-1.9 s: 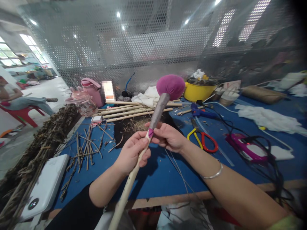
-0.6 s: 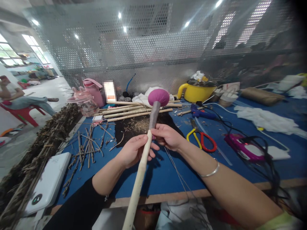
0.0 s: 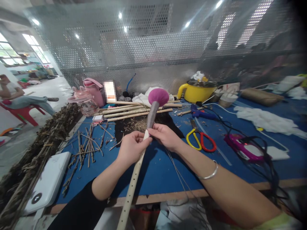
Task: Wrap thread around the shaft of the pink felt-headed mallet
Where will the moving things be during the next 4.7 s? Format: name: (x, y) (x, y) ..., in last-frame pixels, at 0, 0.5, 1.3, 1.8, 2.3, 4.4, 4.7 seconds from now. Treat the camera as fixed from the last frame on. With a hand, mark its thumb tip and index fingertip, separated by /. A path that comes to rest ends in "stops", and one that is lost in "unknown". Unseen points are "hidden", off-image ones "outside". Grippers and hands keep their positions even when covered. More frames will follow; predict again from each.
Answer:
pink felt-headed wooden mallet: (145, 139) (148, 142) (144, 136) (144, 141) (142, 138) (118, 133) (127, 141)
grey thread: (175, 166) (174, 166) (172, 162) (172, 167) (173, 166) hidden (156, 185)
left hand: (151, 138)/(147, 140) (151, 136)/(152, 140) (149, 137)/(147, 135) (150, 139)/(148, 138) (149, 135)/(145, 132) (121, 119)/(126, 123) (133, 126)/(137, 130)

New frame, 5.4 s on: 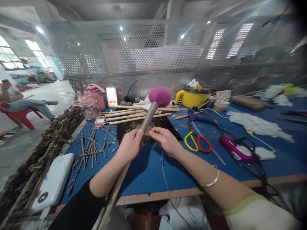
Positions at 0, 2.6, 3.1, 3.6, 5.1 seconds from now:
pink felt-headed wooden mallet: (140, 136) (138, 140) (147, 141) (142, 140) (166, 132)
grey thread: (164, 171) hidden (167, 178) (172, 166) (203, 188)
left hand: (144, 131)/(143, 142) (146, 132)/(143, 137) (152, 135)/(152, 142) (144, 134)/(146, 136) unknown

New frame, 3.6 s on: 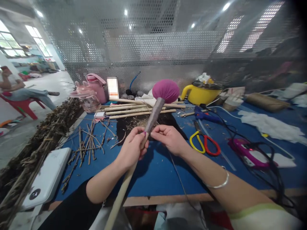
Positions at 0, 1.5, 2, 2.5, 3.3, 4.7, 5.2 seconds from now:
pink felt-headed wooden mallet: (143, 139) (177, 137) (174, 133) (153, 141) (161, 146) (150, 143) (151, 141)
grey thread: (176, 171) (226, 218) (180, 167) (167, 178) (180, 173) (163, 174) (166, 171)
right hand: (150, 135)/(153, 138) (178, 112)/(190, 119) (175, 113)/(186, 118) (151, 133)/(157, 135) (156, 134)/(159, 135) (155, 135)/(153, 135) (158, 134)/(162, 136)

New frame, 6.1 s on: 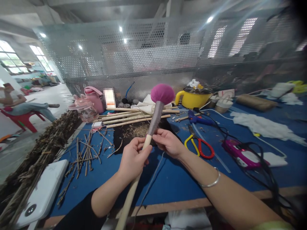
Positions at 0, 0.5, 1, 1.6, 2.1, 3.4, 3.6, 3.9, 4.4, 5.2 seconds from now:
pink felt-headed wooden mallet: (147, 143) (146, 147) (144, 144) (146, 146) (142, 147) (145, 147) (146, 145) (147, 145) (143, 144) (146, 149)
grey thread: (155, 172) (157, 173) (158, 173) (158, 175) (160, 177) (158, 179) (158, 177) (159, 177) (159, 174) (158, 176)
left hand: (152, 146)/(148, 143) (151, 144)/(149, 143) (148, 141)/(146, 141) (149, 142)/(149, 143) (147, 141)/(147, 148) (151, 146)/(146, 143) (152, 145)/(147, 144) (149, 141)/(149, 146) stops
right hand: (152, 136)/(149, 136) (148, 138)/(150, 140) (152, 137)/(153, 140) (151, 139)/(150, 139) (148, 143)/(151, 145) (149, 139)/(150, 142) (149, 139)/(149, 140) (152, 138)/(148, 138) (147, 138)/(147, 141) (150, 138)/(149, 140)

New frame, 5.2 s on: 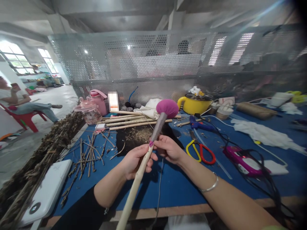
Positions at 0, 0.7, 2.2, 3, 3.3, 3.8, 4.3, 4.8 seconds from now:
pink felt-headed wooden mallet: (149, 151) (148, 150) (146, 144) (150, 149) (149, 147) (148, 146) (151, 150) (148, 150)
left hand: (151, 145)/(155, 148) (152, 151)/(152, 143) (151, 145)/(149, 142) (152, 146)/(155, 147) (155, 153)/(149, 137) (152, 148)/(150, 145) (153, 147)/(156, 152) (154, 151)/(151, 151)

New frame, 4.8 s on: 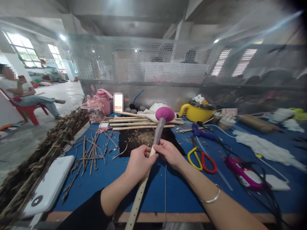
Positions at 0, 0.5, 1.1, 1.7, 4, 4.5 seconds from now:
grey thread: (166, 184) (169, 183) (173, 184) (170, 186) stops
right hand: (154, 145)/(155, 147) (160, 143)/(155, 144) (164, 145)/(161, 147) (160, 144)/(157, 145) (156, 148)/(158, 150) (155, 148)/(156, 148)

